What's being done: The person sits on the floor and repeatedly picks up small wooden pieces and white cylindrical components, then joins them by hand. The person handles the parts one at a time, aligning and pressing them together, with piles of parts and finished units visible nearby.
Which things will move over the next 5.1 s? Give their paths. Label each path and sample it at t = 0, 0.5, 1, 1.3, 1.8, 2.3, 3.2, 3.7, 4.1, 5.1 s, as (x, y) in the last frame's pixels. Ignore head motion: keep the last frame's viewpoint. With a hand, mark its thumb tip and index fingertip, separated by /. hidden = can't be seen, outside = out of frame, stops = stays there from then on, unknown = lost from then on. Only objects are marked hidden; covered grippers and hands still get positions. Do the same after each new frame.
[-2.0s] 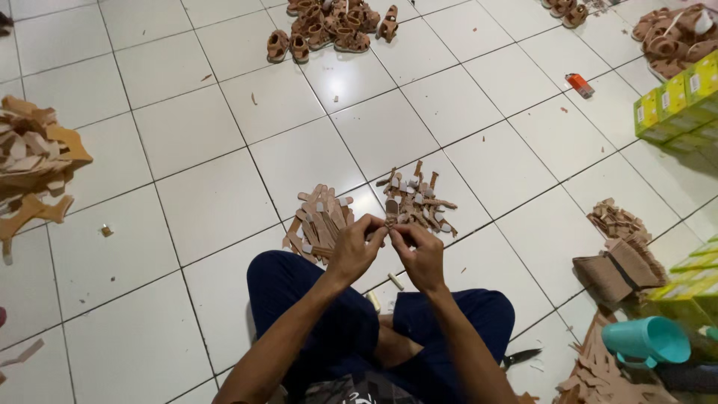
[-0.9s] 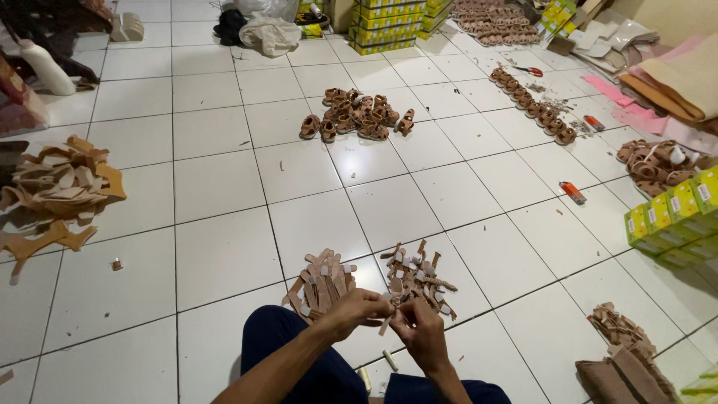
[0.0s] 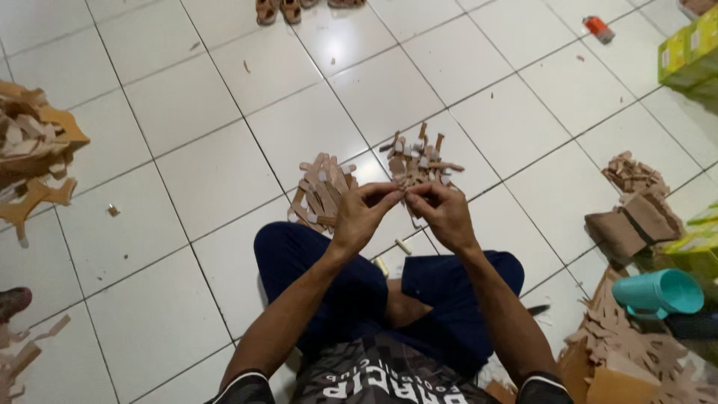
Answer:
tan braided sandal strap: (404, 191) (391, 213) (380, 200) (379, 196) (379, 188) (386, 197) (384, 195) (391, 198) (395, 204) (390, 190)
left hand: (398, 197)/(398, 190) (385, 217)/(386, 214) (377, 207)/(376, 204) (377, 206)/(377, 201) (376, 199)/(374, 195) (379, 209)/(381, 206) (380, 202)/(380, 200) (386, 205)/(387, 206) (386, 214)/(389, 210) (387, 204)/(387, 203)
right hand: (410, 196)/(408, 196) (392, 213)/(392, 208) (386, 207)/(387, 199) (385, 209)/(381, 203) (384, 198)/(381, 200) (386, 193)/(383, 192) (391, 203)/(389, 205) (395, 200)/(393, 200) (393, 204)/(391, 206) (400, 202)/(393, 195)

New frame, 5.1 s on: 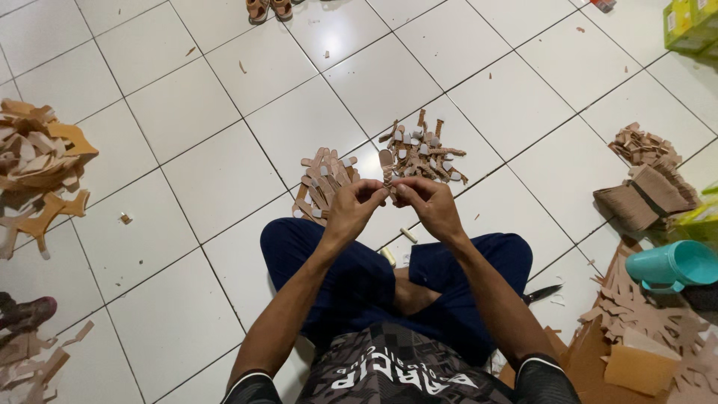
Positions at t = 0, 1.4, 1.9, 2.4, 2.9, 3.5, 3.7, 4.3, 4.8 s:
tan braided sandal strap: (388, 177) (389, 177) (383, 182) (389, 174) (388, 174) (386, 165) (387, 162) (381, 172) (384, 173)
left hand: (385, 191)/(386, 190) (384, 187)/(384, 185) (386, 196)/(385, 204) (385, 190)/(380, 177) (389, 192)/(388, 184) (386, 183)/(385, 179) (386, 182)/(389, 177) (386, 189)/(385, 179) (389, 190)/(385, 190)

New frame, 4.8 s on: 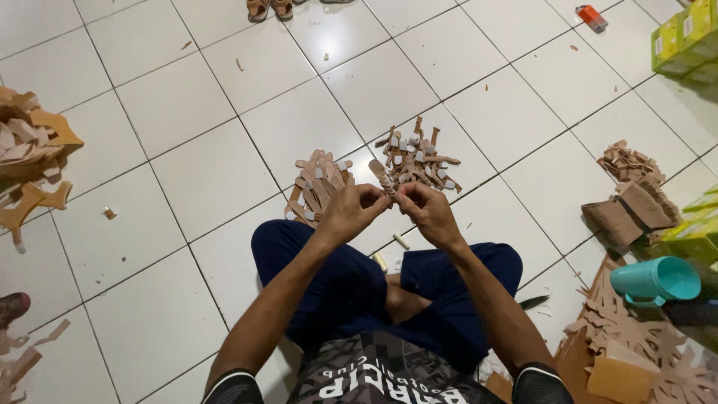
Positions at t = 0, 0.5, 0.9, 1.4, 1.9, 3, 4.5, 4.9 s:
tan braided sandal strap: (385, 182) (387, 175) (389, 174) (387, 203) (335, 215) (358, 174) (371, 183) (384, 172)
small white thread spool: (401, 241) (401, 241) (401, 241) (401, 241) hidden hidden hidden (408, 185)
left hand: (389, 199)/(385, 199) (388, 197)/(392, 199) (385, 190)/(380, 194) (387, 213)/(383, 205) (340, 218)/(339, 214) (360, 179)/(362, 180) (372, 193)/(373, 186) (385, 181)/(386, 174)
right hand: (399, 196)/(396, 199) (398, 193)/(401, 191) (397, 191)/(392, 190) (387, 208)/(393, 205) (358, 216)/(372, 206) (405, 166)/(401, 158) (377, 196)/(378, 191) (392, 180)/(387, 172)

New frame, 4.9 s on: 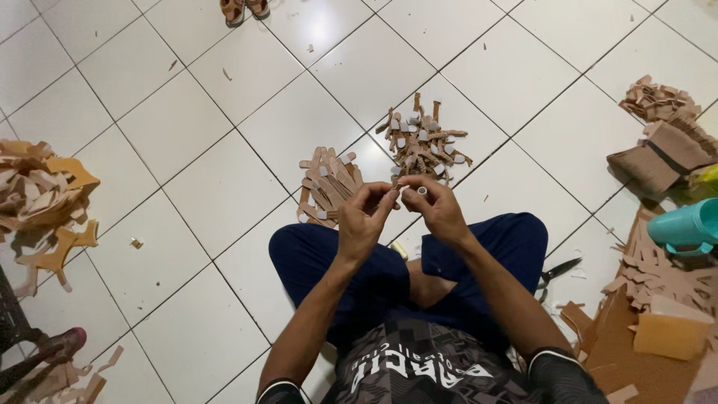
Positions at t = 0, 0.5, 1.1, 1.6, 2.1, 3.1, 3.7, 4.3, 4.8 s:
tan braided sandal strap: (394, 185) (388, 189) (396, 194) (393, 203) (379, 205) (365, 181) (376, 192) (390, 198) (388, 205)
small white thread spool: (422, 193) (411, 183) (413, 196) (397, 192) (390, 221) (413, 205) (403, 203) (426, 193) (423, 209)
left hand: (396, 196)/(396, 188) (388, 194)/(388, 187) (398, 199)/(384, 169) (395, 210)/(384, 172) (390, 217)/(389, 173) (371, 184)/(367, 180) (378, 197)/(365, 189) (394, 207)/(379, 175) (383, 200)/(392, 200)
right hand: (403, 192)/(397, 183) (395, 206)/(399, 200) (409, 198)/(405, 193) (407, 198)/(406, 193) (394, 228)/(382, 210) (398, 211)/(397, 214) (389, 198)/(384, 194) (403, 191)/(400, 186) (405, 211)/(401, 209)

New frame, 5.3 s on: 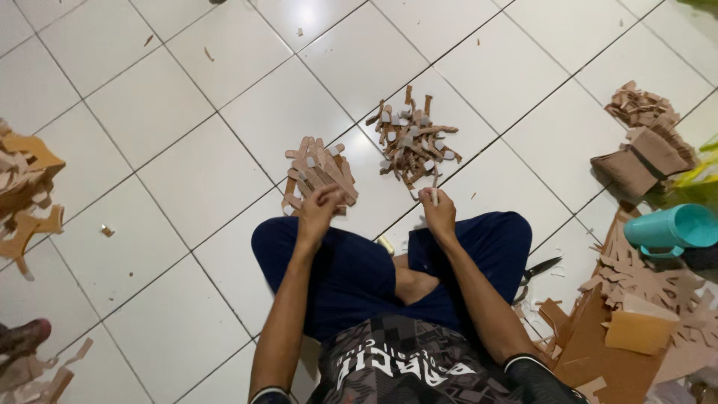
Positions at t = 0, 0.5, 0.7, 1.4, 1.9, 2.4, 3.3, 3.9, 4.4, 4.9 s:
tan braided sandal strap: (424, 189) (382, 163) hidden hidden hidden hidden hidden hidden hidden hidden
small white thread spool: (434, 196) (389, 179) (369, 188) hidden hidden hidden hidden hidden hidden hidden
tan three-strand sandal strap: hidden hidden hidden (370, 174) (397, 191) (421, 208) (402, 205) (390, 201) (401, 198) (406, 199)
left hand: (343, 186)/(340, 178) (303, 168)/(301, 162) (307, 162)/(303, 163) (365, 180)/(362, 166) (395, 186)/(393, 181) (416, 199)/(420, 195) (401, 201)/(394, 194) (390, 200)/(391, 196) (401, 198)/(400, 190) (406, 206)/(405, 203)
right hand: (415, 178)/(420, 176) (368, 166)/(376, 160) (353, 181)/(358, 172) (366, 164)/(365, 161) (408, 180)/(403, 178) (432, 199)/(427, 192) (410, 197)/(403, 197) (416, 189)/(408, 185) (413, 195)/(411, 189) (417, 196)/(413, 194)

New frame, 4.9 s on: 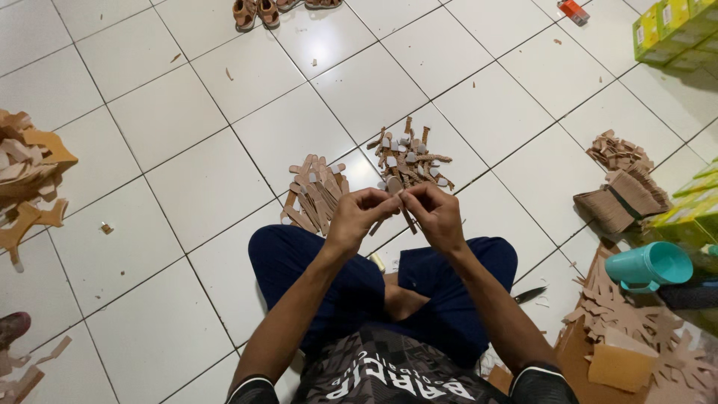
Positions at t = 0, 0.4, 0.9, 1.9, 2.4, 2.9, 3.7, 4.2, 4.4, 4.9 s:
tan three-strand sandal strap: (396, 200) (394, 203) (390, 203) (381, 196) (383, 196) (375, 193) (370, 192) (368, 187) (368, 188) (375, 190)
left hand: (395, 204)/(395, 203) (387, 203)/(384, 186) (385, 199)/(385, 180) (376, 201)/(380, 199) (378, 198)/(379, 194) (370, 197)/(371, 194) (371, 194)/(373, 190) (366, 192)/(367, 189) (365, 193)/(366, 193) (372, 195)/(371, 193)
right hand: (405, 197)/(402, 196) (398, 194)/(392, 197) (394, 191)/(384, 190) (385, 201)/(383, 196) (386, 192)/(384, 188) (381, 197)/(379, 191) (379, 191)/(375, 191) (374, 189)/(367, 186) (373, 198)/(375, 196) (381, 198)/(381, 197)

